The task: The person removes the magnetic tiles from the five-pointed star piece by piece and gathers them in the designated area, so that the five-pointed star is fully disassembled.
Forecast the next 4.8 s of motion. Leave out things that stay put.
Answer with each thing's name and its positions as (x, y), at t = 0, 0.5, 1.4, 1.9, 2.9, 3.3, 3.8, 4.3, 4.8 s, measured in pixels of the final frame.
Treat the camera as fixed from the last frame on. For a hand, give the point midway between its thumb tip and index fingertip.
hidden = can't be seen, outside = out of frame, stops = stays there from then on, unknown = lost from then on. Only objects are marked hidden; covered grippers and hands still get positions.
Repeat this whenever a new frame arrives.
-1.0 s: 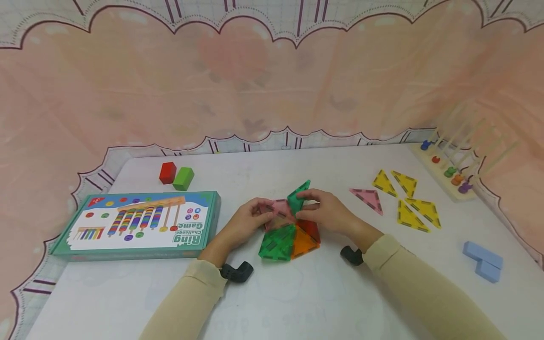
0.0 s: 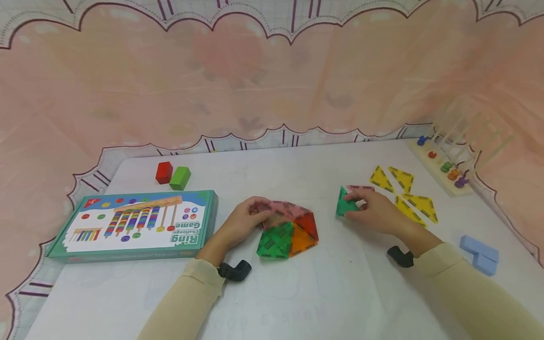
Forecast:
teal-green triangular magnetic tile: (345, 203) (356, 208) (353, 202) (355, 203) (352, 208) (352, 208) (357, 210) stops
green triangular magnetic tile: (268, 244) (268, 244) (268, 244) (268, 244) (268, 244) (268, 244) (268, 244) (271, 246) (280, 251)
pink triangular magnetic tile: (272, 221) (272, 221) (272, 221) (272, 221) (272, 221) (272, 221) (272, 221) (264, 226) (264, 238)
pink triangular magnetic tile: (291, 210) (291, 210) (291, 210) (291, 210) (291, 210) (291, 210) (291, 210) (283, 216) (281, 222)
red triangular magnetic tile: (308, 224) (308, 224) (308, 224) (308, 224) (308, 224) (308, 224) (308, 224) (296, 213) (291, 214)
left hand: (266, 209) (266, 208) (266, 209) (266, 208) (266, 209) (266, 209) (264, 208) (252, 217) (251, 229)
right hand: (337, 207) (350, 207) (353, 202) (353, 196) (350, 201) (355, 201) (340, 220) (307, 244) (299, 247)

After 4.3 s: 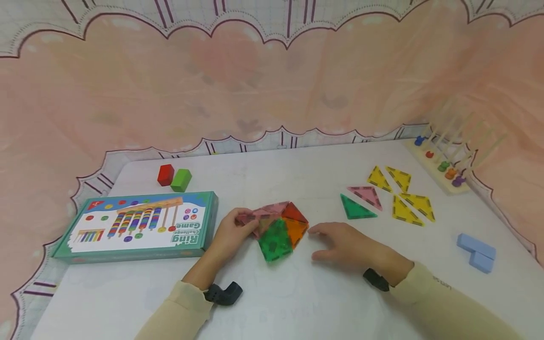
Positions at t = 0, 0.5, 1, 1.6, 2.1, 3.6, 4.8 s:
green triangular magnetic tile: (282, 236) (289, 241) (298, 241) (306, 232) (304, 228) (358, 222) (394, 227)
green triangular magnetic tile: (269, 246) (278, 250) (290, 251) (301, 243) (303, 238) stops
pink triangular magnetic tile: (263, 226) (263, 237) (269, 244) (277, 243) (281, 245) stops
orange triangular magnetic tile: (295, 230) (296, 230) (299, 224) (301, 216) (296, 209) stops
red triangular magnetic tile: (293, 212) (289, 213) (287, 213) (287, 208) (278, 204) stops
left hand: (251, 217) (250, 228) (255, 234) (269, 230) (276, 227) (280, 224) (279, 224)
right hand: (305, 243) (297, 246) (301, 238) (310, 228) (304, 226) (353, 220) (381, 225)

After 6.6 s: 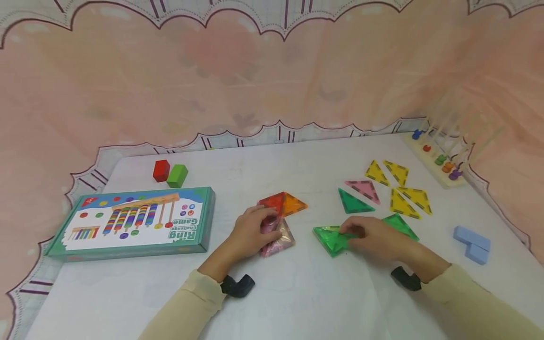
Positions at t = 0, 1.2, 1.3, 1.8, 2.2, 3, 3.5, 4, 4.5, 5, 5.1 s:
green triangular magnetic tile: (332, 241) (320, 253) (322, 255) (343, 252) (329, 254) (333, 249) (342, 246) (342, 245) stops
lime-green triangular magnetic tile: (326, 231) (310, 234) (310, 235) (326, 235) (313, 235) (307, 230) (305, 225) (302, 220) (301, 219) (295, 214) (294, 213)
orange triangular magnetic tile: (292, 204) (292, 204) (292, 204) (292, 204) (292, 204) (292, 204) (292, 204) (295, 202) (293, 203) (282, 203) (280, 203)
red triangular magnetic tile: (275, 200) (275, 200) (275, 200) (275, 200) (275, 200) (275, 200) (275, 199) (275, 199) (276, 198) (265, 204) (264, 206)
left hand: (274, 222) (274, 223) (274, 223) (274, 222) (278, 222) (289, 216) (290, 214) (287, 211) (277, 219) (268, 229) (266, 230)
right hand: (337, 238) (318, 240) (319, 241) (342, 242) (329, 246) (331, 239) (341, 237) (343, 234) (352, 236) (347, 236) (341, 239)

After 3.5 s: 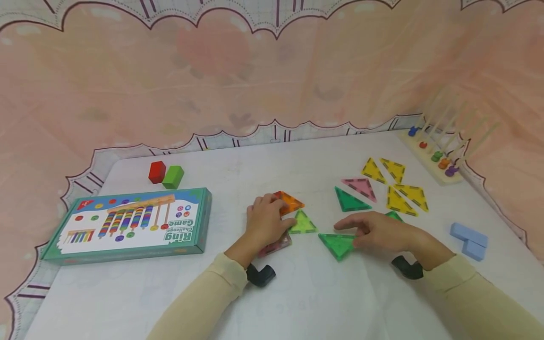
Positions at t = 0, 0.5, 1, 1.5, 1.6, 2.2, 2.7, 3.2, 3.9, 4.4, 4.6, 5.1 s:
green triangular magnetic tile: (337, 245) (339, 244) (341, 240) (342, 241) (341, 241) (364, 240) (384, 241) (380, 240) stops
lime-green triangular magnetic tile: (302, 224) (298, 219) (297, 218) (291, 213) (290, 212) (290, 212) (290, 212) (290, 212) (283, 204) stops
pink triangular magnetic tile: (278, 245) (278, 245) (277, 241) (282, 238) (282, 239) (282, 239) (282, 239) (285, 237) (286, 230) (286, 228) stops
pink triangular magnetic tile: hidden hidden hidden (266, 241) (266, 241) (266, 241) (266, 241) (269, 241) (278, 241) stops
orange triangular magnetic tile: (291, 203) (291, 201) (289, 202) (278, 202) (276, 203) (276, 203) (276, 203) (276, 203) (267, 202) stops
red triangular magnetic tile: (271, 199) (271, 198) (271, 198) (261, 204) (259, 205) (259, 205) (259, 205) (259, 205) (253, 208) stops
left hand: (286, 214) (283, 210) (273, 219) (264, 229) (262, 230) (261, 231) (261, 231) (261, 235) (264, 229) stops
right hand: (337, 236) (339, 233) (348, 234) (344, 234) (337, 237) (354, 242) (374, 244) (365, 236) (289, 232) (281, 229) stops

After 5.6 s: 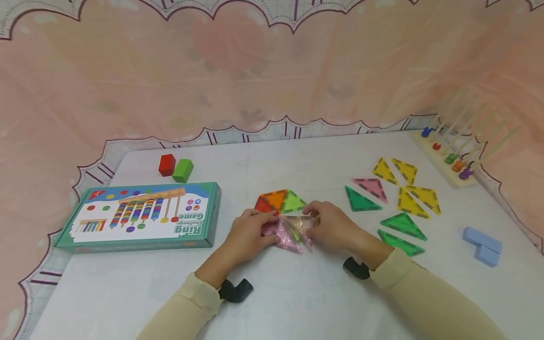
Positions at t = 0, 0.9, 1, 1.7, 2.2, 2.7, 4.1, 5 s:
pink triangular magnetic tile: (302, 226) (302, 230) (304, 229) (306, 218) (329, 191) (320, 187) (325, 187) (325, 187)
right hand: (298, 224) (295, 231) (294, 233) (300, 222) (318, 194) (315, 186) unknown

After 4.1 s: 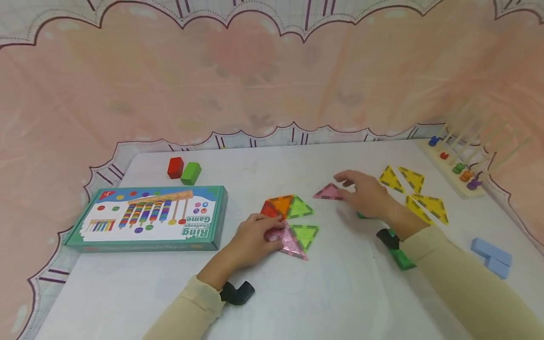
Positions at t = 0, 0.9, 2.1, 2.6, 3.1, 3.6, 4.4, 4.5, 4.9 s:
lime-green triangular magnetic tile: (304, 234) (304, 234) (304, 233) (316, 242) (327, 251) stops
pink triangular magnetic tile: (292, 245) (294, 242) (295, 239) (297, 235) (302, 235) (318, 225) (336, 215) stops

